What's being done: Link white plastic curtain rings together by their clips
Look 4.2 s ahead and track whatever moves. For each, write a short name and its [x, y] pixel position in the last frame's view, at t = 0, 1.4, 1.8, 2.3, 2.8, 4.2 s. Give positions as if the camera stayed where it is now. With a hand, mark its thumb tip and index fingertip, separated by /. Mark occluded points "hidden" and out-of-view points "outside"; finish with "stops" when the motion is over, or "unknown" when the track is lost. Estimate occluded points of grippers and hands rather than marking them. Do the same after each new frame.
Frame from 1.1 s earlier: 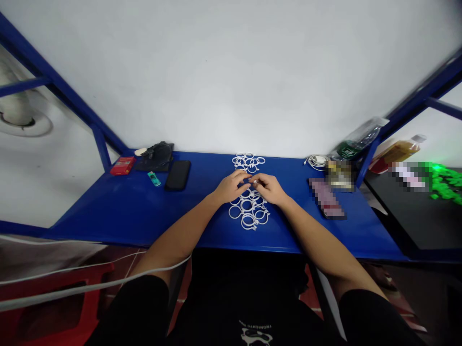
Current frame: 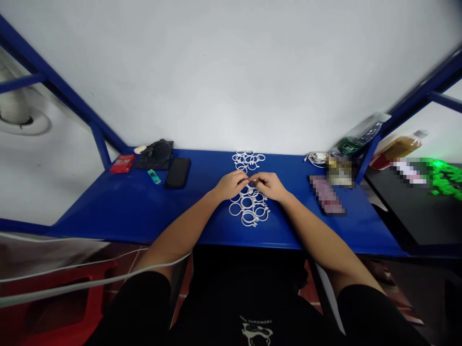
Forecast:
white plastic curtain ring: hidden [241, 173] [254, 177] [255, 183] hidden hidden
white plastic curtain ring: hidden hidden [240, 166] [240, 166] [240, 167] [253, 184]
left hand: [248, 180]/[248, 182] [242, 178]/[239, 179] [253, 187]/[255, 179] [255, 188]/[257, 184] [243, 174]/[241, 167] [250, 182]/[253, 184]
right hand: [257, 182]/[248, 182] [254, 180]/[251, 183] [255, 176]/[251, 174] [260, 179]/[254, 180] [258, 176]/[254, 173] [258, 181]/[254, 183]

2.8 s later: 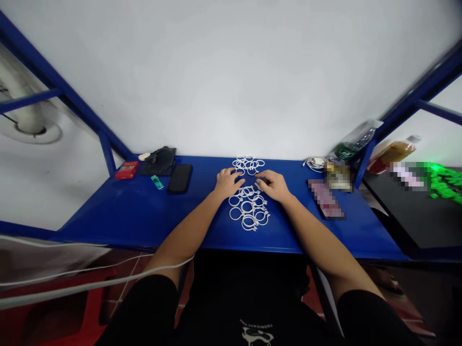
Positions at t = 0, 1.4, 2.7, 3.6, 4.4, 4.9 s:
white plastic curtain ring: [240, 172] [252, 188] hidden hidden hidden hidden
white plastic curtain ring: hidden hidden hidden hidden [254, 168] [249, 179]
left hand: [242, 179]/[241, 173] [249, 186]/[253, 189] [249, 183]/[248, 184] [248, 182]/[245, 186] [248, 183]/[249, 179] [246, 180]/[247, 183]
right hand: [257, 181]/[254, 178] [257, 186]/[254, 187] [252, 183]/[248, 182] [257, 175]/[252, 168] [255, 168]/[253, 168] [250, 180]/[248, 181]

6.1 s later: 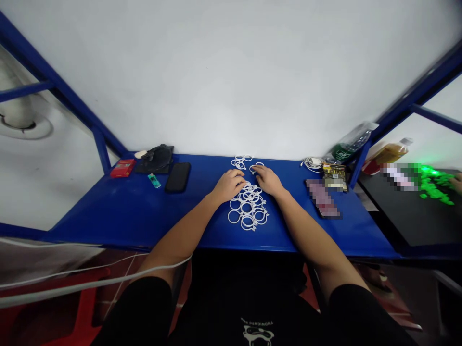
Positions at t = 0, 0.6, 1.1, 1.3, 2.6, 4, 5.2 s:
white plastic curtain ring: [259, 165] [256, 175] [250, 184] [250, 186] hidden hidden hidden
white plastic curtain ring: [253, 169] [253, 169] [253, 169] [253, 169] [250, 179] hidden hidden
right hand: [257, 175]/[250, 168] [258, 177]/[255, 175] [250, 183]/[248, 183] [253, 185]/[250, 186] [248, 180]/[246, 177] [255, 182]/[249, 182] [258, 171]/[259, 172]

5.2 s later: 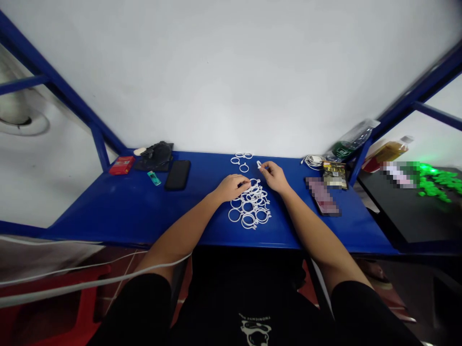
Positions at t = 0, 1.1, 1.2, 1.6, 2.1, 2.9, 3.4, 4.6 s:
white plastic curtain ring: [260, 165] [247, 182] [248, 182] [242, 178] hidden hidden hidden hidden
white plastic curtain ring: [244, 168] [244, 168] [244, 168] [244, 168] [244, 171] [246, 178] hidden hidden
white plastic curtain ring: [248, 156] [248, 156] [248, 156] [248, 156] [248, 156] [248, 156] [248, 156] [252, 167]
left hand: [249, 185]/[251, 184] [249, 182]/[244, 188] [249, 183]/[244, 188] [247, 180]/[245, 181] [245, 179]/[245, 177] [246, 178]/[239, 187] [247, 182]/[245, 183] [248, 181]/[249, 180]
right hand: [259, 169]/[260, 171] [251, 183]/[248, 182] [253, 183]/[249, 183] [254, 174]/[249, 170] [245, 167]/[244, 166] [248, 178]/[248, 175] [252, 165]/[248, 157] [253, 168]/[249, 163]

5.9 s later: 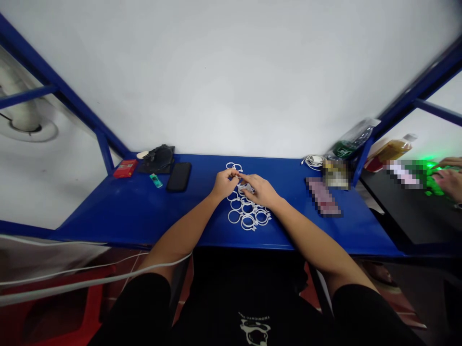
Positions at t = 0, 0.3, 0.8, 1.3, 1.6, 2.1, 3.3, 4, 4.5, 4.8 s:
white plastic curtain ring: [237, 167] [237, 167] [237, 167] [235, 169] [242, 170] [249, 182] hidden hidden hidden hidden
white plastic curtain ring: [230, 165] [230, 165] [230, 165] [230, 165] [230, 165] [230, 165] [242, 172] [251, 180] [254, 183] hidden
left hand: [237, 176]/[240, 177] [236, 177]/[240, 180] [234, 174]/[238, 167] [235, 174]/[235, 170] [244, 175]/[241, 178] [248, 182]/[244, 187] [243, 176]/[244, 176] [246, 179]/[248, 182] [251, 183]/[252, 185] [245, 180]/[245, 180]
right hand: [243, 189]/[237, 173] [242, 190]/[234, 175] [248, 183]/[244, 176] [250, 182]/[246, 177] [251, 179]/[249, 164] [253, 184]/[252, 186] [255, 179]/[248, 172] [251, 182]/[248, 181] [257, 183]/[253, 183] [250, 184]/[246, 171]

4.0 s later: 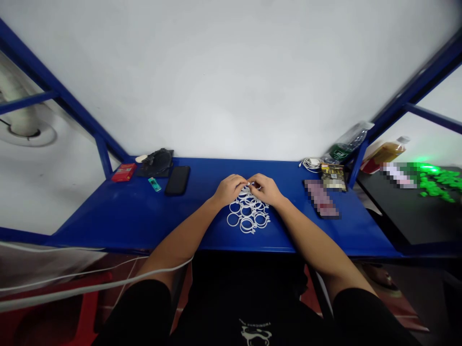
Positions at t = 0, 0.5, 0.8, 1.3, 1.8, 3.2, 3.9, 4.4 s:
left hand: [245, 183]/[246, 185] [249, 187]/[250, 188] [243, 183]/[244, 184] [250, 194]/[248, 178] [251, 202]/[252, 182] [242, 178]/[242, 176] [247, 181]/[246, 181] [246, 180]/[245, 181]
right hand: [250, 186]/[247, 185] [255, 186]/[251, 187] [248, 188]/[245, 174] [246, 194]/[242, 183] [257, 190]/[249, 185] [248, 187]/[244, 173] [249, 183]/[245, 184] [249, 182]/[246, 183]

